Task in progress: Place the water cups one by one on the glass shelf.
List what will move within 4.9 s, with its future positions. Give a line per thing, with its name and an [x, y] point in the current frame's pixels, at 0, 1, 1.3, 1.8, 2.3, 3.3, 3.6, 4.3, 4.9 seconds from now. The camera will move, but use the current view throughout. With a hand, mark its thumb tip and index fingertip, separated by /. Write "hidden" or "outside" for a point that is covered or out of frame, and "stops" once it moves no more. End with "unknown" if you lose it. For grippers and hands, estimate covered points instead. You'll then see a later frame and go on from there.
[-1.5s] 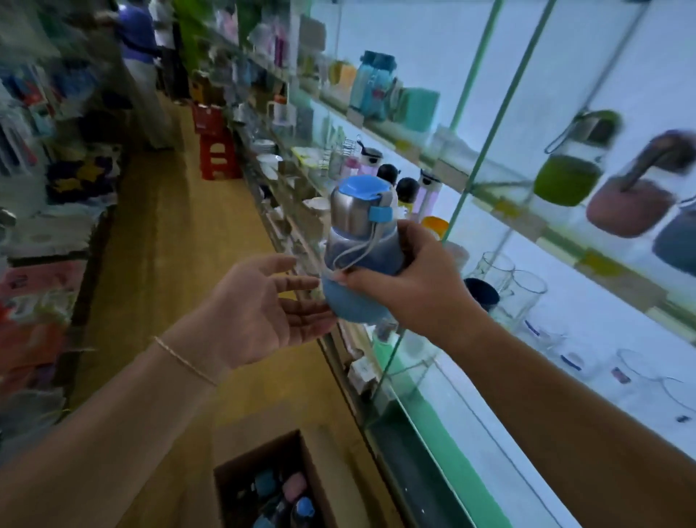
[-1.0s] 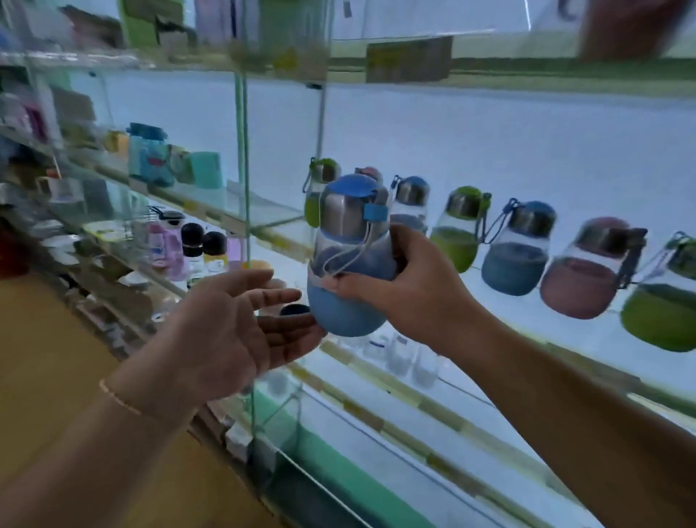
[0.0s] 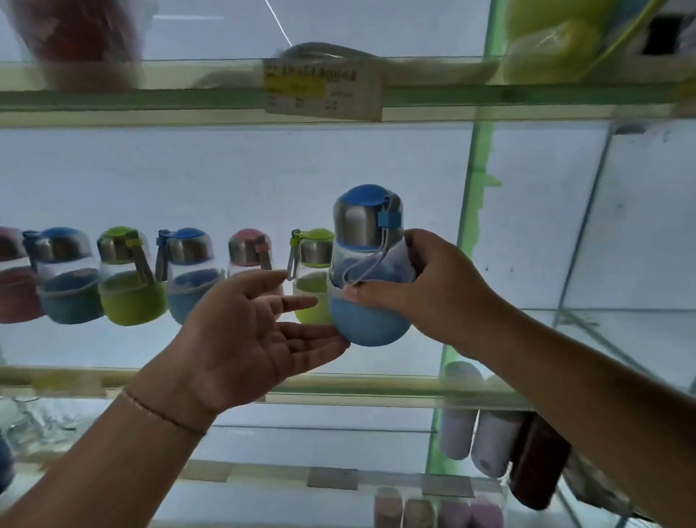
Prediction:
blue-sleeved glass bottle with cord loop: [371, 267] [398, 308] [394, 309] [351, 313] hidden hidden hidden hidden hidden
left hand: [296, 280]/[329, 300] [354, 305]/[361, 327] [342, 307]/[351, 326] [177, 320]/[212, 333] outside unknown
right hand: [347, 289]/[372, 260] [379, 325]/[402, 297] [376, 325]/[395, 296] [326, 320]/[359, 230] outside unknown

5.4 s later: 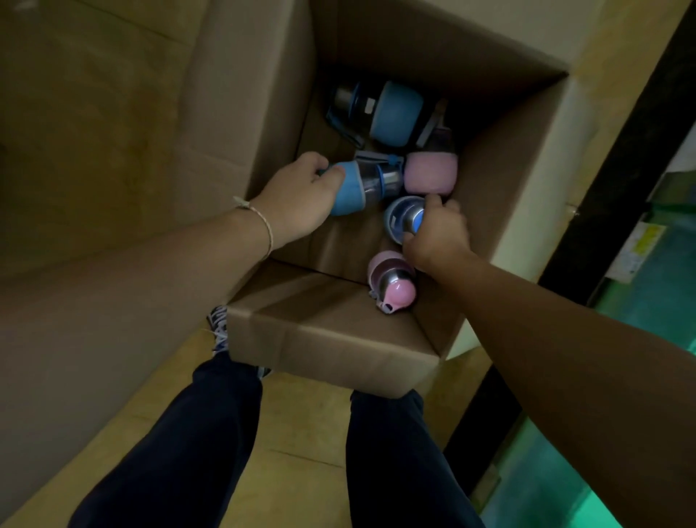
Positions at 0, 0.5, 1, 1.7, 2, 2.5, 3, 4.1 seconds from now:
blue-sleeved glass bottle with white sticker: [408, 220] [443, 168] hidden hidden hidden hidden hidden hidden
left hand: [342, 161]/[332, 160] [375, 68]/[364, 98] unknown
right hand: [407, 234]/[428, 203] [440, 194]/[485, 122] unknown

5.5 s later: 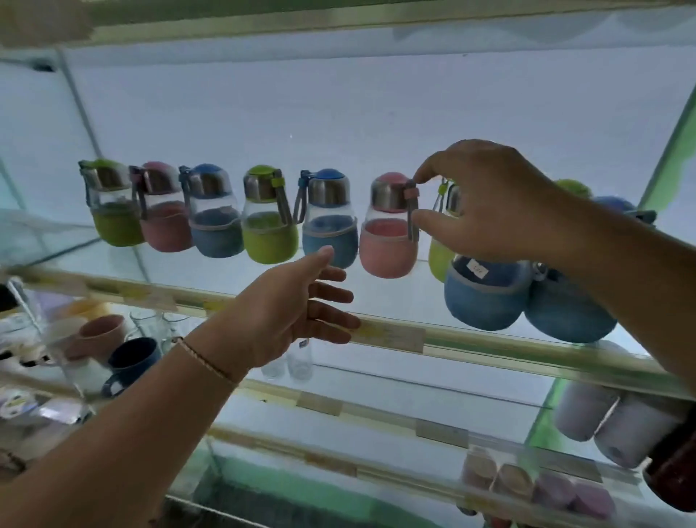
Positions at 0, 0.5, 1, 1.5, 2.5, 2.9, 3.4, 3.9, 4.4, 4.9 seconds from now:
left hand: [332, 254]/[348, 282] outside/[37, 300] outside unknown
right hand: [409, 215]/[413, 182] [109, 279]/[120, 239] outside outside outside outside outside outside outside outside

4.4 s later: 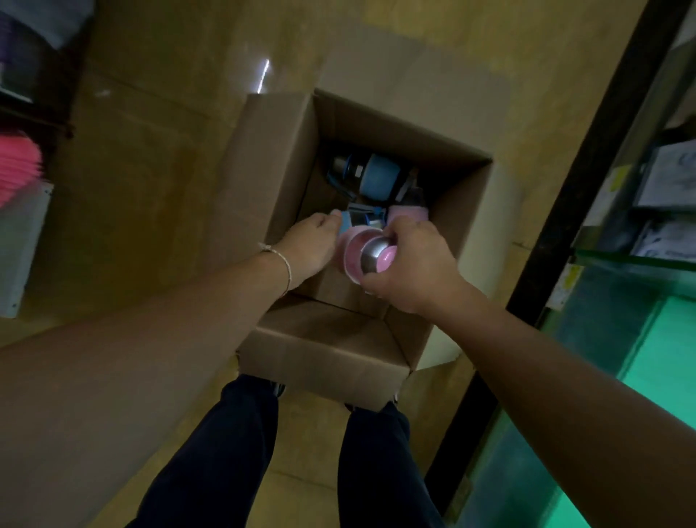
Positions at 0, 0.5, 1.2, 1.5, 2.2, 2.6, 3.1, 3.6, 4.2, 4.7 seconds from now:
left hand: [340, 205]/[340, 223] outside/[429, 74] unknown

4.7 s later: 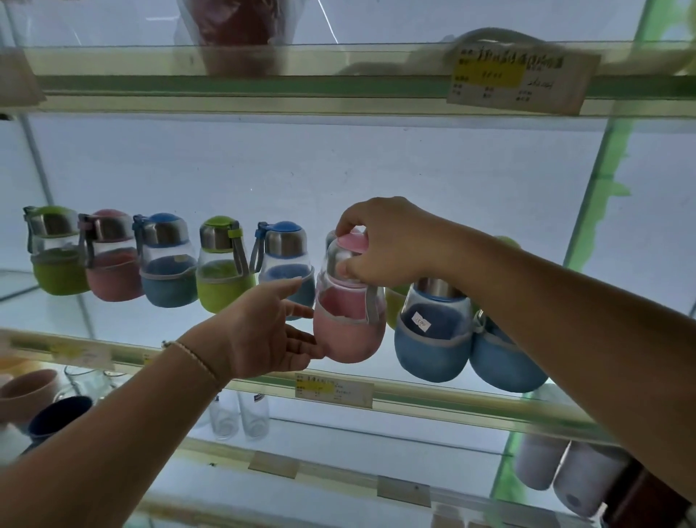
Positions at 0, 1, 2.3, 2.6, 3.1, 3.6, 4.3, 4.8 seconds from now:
pink-sleeved glass bottle: [351, 298] [306, 289] stops
left hand: [306, 283]/[322, 322] [230, 288]/[253, 307] unknown
right hand: [340, 257]/[332, 232] [290, 252]/[302, 218] outside outside outside outside outside outside

